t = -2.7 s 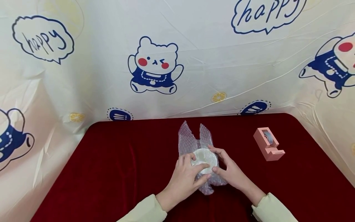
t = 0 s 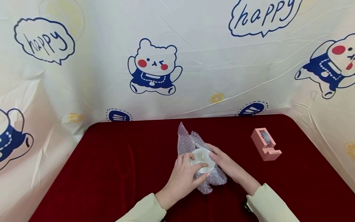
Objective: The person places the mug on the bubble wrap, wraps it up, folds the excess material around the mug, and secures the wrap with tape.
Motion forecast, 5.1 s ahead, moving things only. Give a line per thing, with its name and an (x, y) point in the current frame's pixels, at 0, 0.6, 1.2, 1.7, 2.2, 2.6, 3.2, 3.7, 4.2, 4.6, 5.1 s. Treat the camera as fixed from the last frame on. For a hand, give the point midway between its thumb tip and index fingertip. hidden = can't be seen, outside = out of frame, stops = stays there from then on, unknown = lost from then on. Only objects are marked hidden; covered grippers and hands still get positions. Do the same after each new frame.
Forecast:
left hand: (203, 171) (203, 171) (194, 165) (190, 166) (191, 170) (183, 153) (180, 150) (184, 152) (185, 151) (186, 149) (188, 145)
right hand: (200, 148) (200, 163) (197, 161) stops

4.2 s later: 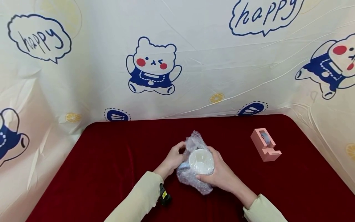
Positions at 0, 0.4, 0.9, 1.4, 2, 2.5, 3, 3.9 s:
sheet of bubble wrap: (196, 163) (196, 163) (197, 164) (199, 166) (202, 166) (202, 166) (202, 166) (205, 166)
left hand: (184, 152) (185, 149) (187, 146) (198, 157) (201, 165) (201, 166) (204, 166) (204, 167)
right hand: (196, 161) (196, 161) (196, 161) (196, 161) (197, 160) (197, 159) (198, 157) (207, 161)

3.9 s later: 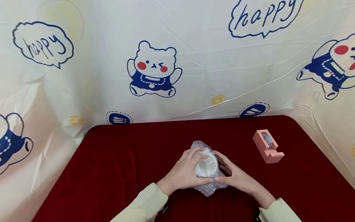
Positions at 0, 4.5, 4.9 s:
right hand: (209, 163) (290, 161) (286, 162)

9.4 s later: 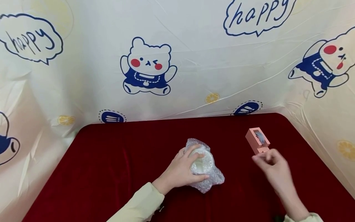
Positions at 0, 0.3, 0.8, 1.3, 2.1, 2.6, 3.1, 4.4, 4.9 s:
strip of clear tape: (258, 158) (213, 186) (207, 184) (209, 185) (211, 180) (209, 177) (210, 178) (219, 176) (215, 166)
right hand: (256, 161) (211, 189) (205, 192) (208, 192) (208, 185) (204, 179) (209, 180) (223, 175) (216, 155)

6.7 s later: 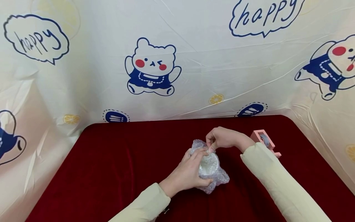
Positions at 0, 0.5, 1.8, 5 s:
right hand: (205, 151) (204, 147) (202, 146) (270, 155)

